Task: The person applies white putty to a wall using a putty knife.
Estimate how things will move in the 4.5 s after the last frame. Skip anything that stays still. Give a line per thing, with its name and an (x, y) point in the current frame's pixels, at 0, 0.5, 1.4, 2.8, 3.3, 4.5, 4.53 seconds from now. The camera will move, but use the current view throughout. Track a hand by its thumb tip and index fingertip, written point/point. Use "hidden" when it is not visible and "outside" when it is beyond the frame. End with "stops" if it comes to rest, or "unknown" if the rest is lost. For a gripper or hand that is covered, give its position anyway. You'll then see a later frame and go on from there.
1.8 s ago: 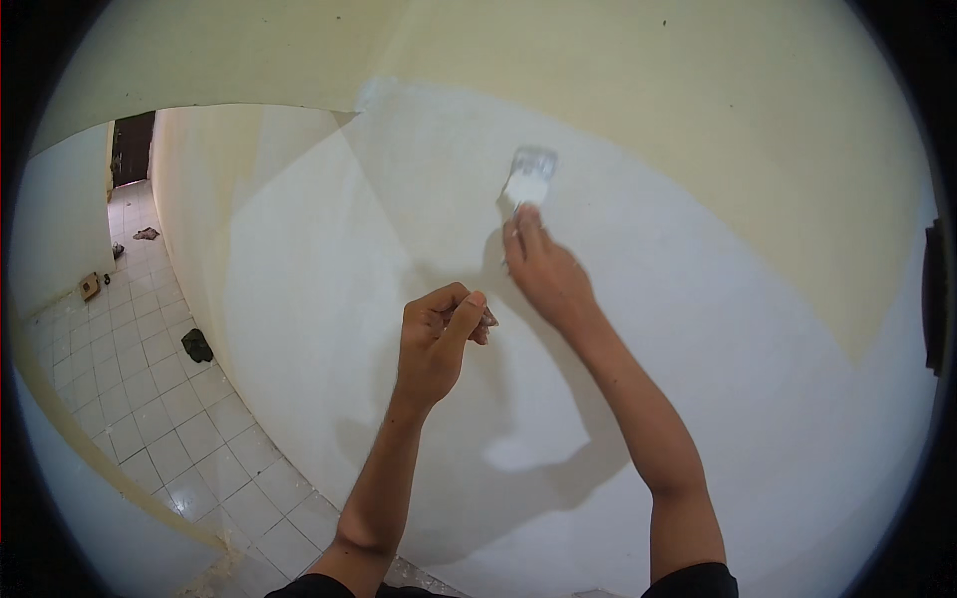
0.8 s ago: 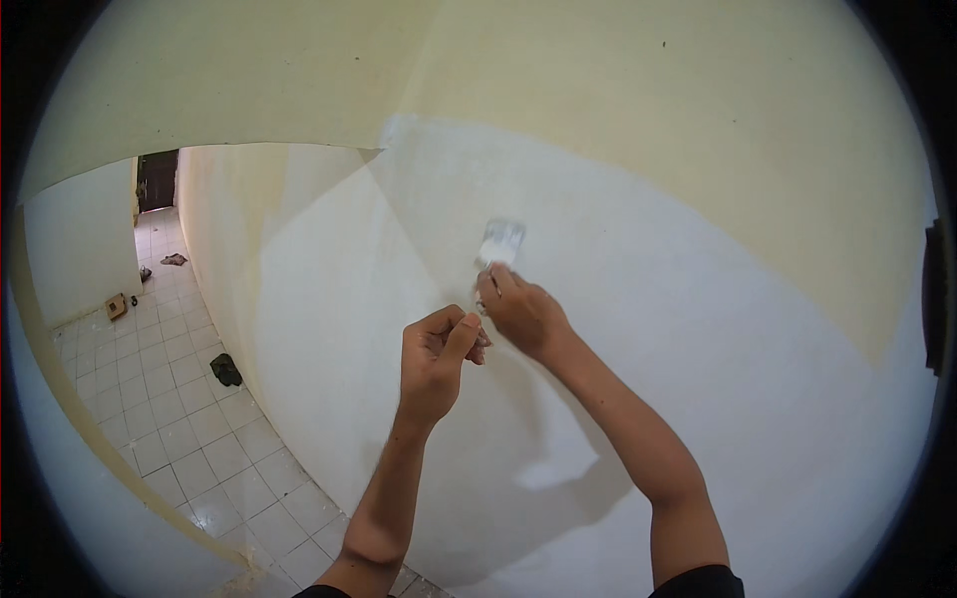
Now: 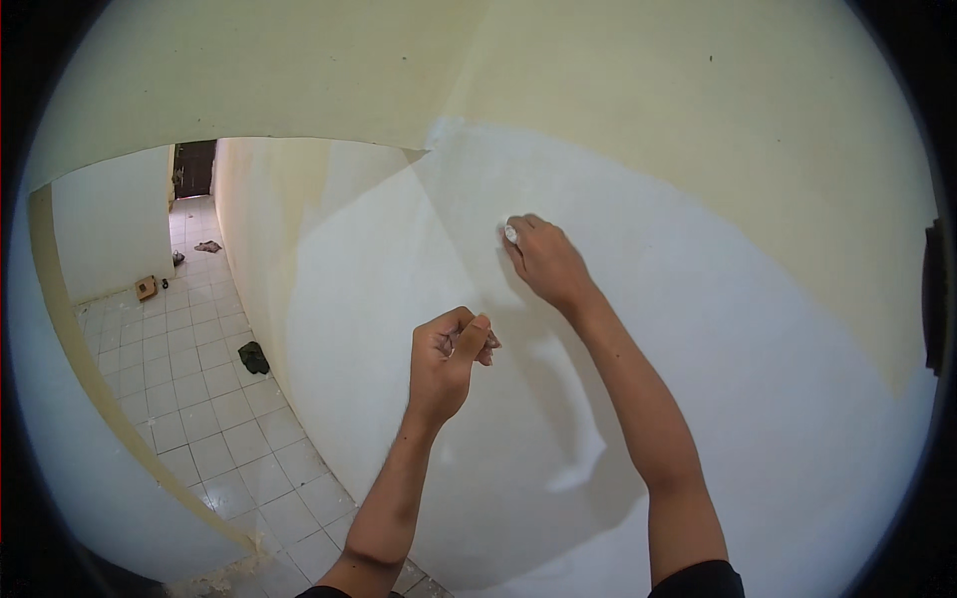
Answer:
paintbrush coated in white paint: (510, 233) (480, 284) (456, 267) (508, 184) (531, 196) (611, 251) (610, 257)
left hand: (486, 317)/(494, 347) (466, 320)/(477, 351) (457, 313)/(465, 345) (483, 243)/(476, 229) (449, 250)/(454, 251) (519, 312)/(528, 310) (522, 315)/(531, 312)
right hand: (512, 243)/(517, 236) (468, 309)/(471, 303) (459, 275)/(463, 270) (494, 223)/(495, 209) (511, 240)/(513, 226) (586, 308)/(594, 289) (591, 310)/(598, 291)

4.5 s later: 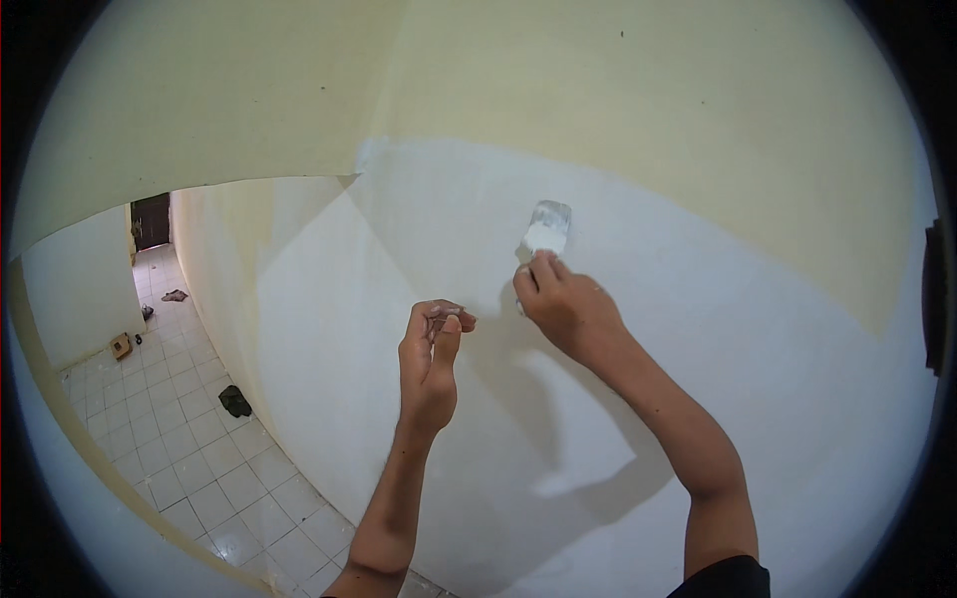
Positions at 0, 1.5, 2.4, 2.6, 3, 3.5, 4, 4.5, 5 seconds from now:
paintbrush coated in white paint: (543, 247) (711, 354) (758, 342) (785, 324) (743, 301) (702, 281) (638, 333) (590, 296) (559, 236)
left hand: (455, 318)/(466, 314) (600, 392)/(606, 400) (641, 410)/(642, 415) (633, 404)/(636, 412) (624, 404)/(628, 408) (584, 396)/(590, 403) (566, 396)/(571, 403) (510, 365)/(521, 372) (492, 365)/(500, 371)
right hand: (531, 303)/(535, 283) (709, 400)/(712, 378) (749, 392)/(754, 372) (768, 383)/(777, 358) (730, 367)/(740, 344) (685, 349)/(691, 324) (641, 374)/(644, 350) (589, 347)/(590, 321) (550, 302)/(554, 282)

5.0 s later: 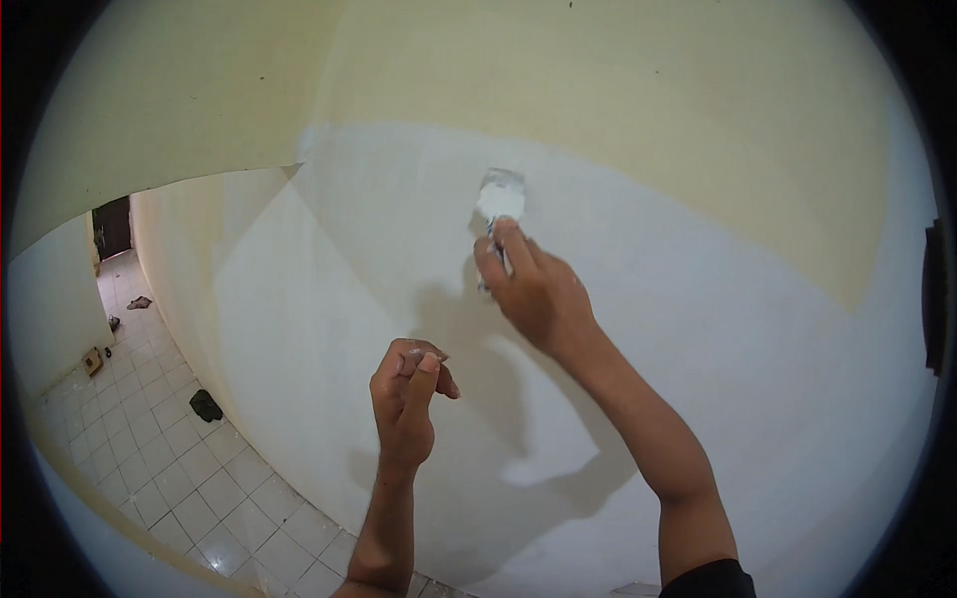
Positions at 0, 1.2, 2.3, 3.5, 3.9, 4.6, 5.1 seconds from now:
paintbrush coated in white paint: (498, 217) (607, 496) outside outside outside outside outside
left hand: (430, 356)/(440, 362) (594, 510)/(589, 515) outside outside outside outside outside
right hand: (491, 286)/(493, 265) (640, 513)/(628, 510) outside outside outside outside outside

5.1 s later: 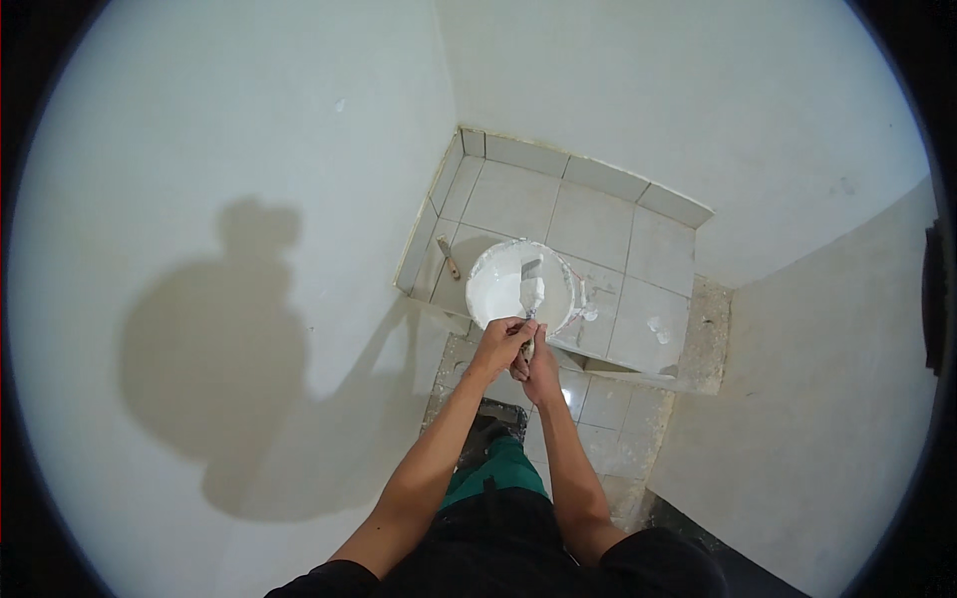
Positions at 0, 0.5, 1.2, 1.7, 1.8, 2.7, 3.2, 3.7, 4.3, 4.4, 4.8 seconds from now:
paintbrush coated in white paint: (531, 302) (540, 280) (526, 273) (540, 266) (518, 265) hidden hidden hidden hidden hidden hidden
left hand: (532, 322)/(535, 336) (537, 307)/(541, 314) (546, 299)/(546, 303) (542, 309)/(539, 307) (516, 317)/(521, 310) outside unknown
right hand: (542, 326)/(519, 345) (542, 319)/(523, 339) (560, 317)/(536, 334) (547, 325)/(522, 332) (532, 328)/(504, 338) unknown

